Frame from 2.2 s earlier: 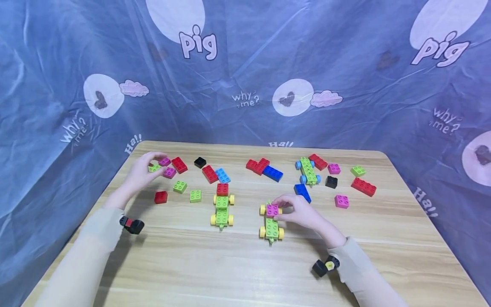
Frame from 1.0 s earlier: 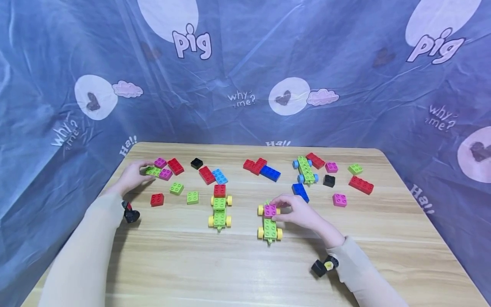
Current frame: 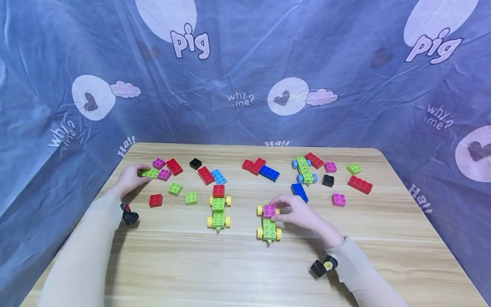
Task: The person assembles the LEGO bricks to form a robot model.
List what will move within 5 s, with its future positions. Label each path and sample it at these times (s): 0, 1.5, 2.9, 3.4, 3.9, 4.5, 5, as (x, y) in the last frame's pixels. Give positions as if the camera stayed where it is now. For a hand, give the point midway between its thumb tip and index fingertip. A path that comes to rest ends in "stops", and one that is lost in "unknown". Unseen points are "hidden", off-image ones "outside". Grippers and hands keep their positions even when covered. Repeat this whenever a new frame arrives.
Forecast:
long lime green brick: (150, 173) (146, 176) (151, 171) (177, 160) (214, 162) (248, 184) (264, 201)
left hand: (152, 173) (148, 177) (153, 171) (180, 160) (218, 163) (253, 186) (269, 203)

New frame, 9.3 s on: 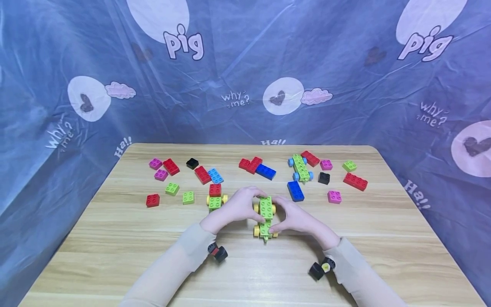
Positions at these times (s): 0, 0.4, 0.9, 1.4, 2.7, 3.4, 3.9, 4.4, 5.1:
left hand: (272, 211) (272, 210) (276, 208) (276, 209) (276, 208) (275, 207) (275, 205) (269, 196) (262, 162)

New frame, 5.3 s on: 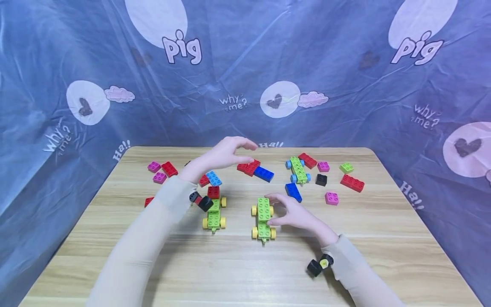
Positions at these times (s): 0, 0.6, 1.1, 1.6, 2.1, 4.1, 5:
left hand: (260, 154) (254, 146) (250, 148) (248, 155) (248, 162) (249, 166) (248, 167)

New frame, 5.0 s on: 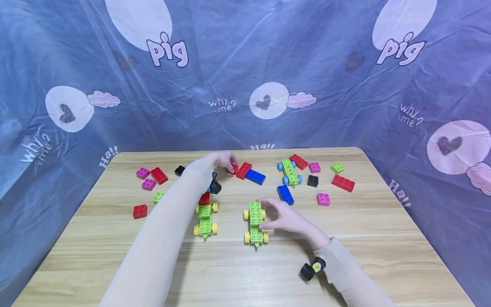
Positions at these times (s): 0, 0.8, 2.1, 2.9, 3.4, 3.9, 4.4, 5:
small red square brick: (233, 169) (234, 169) (234, 159) (245, 163) (254, 177) (257, 189) (256, 196) (254, 199)
left hand: (239, 169) (238, 176) (239, 162) (250, 164) (261, 178) (265, 190) (264, 196) (262, 201)

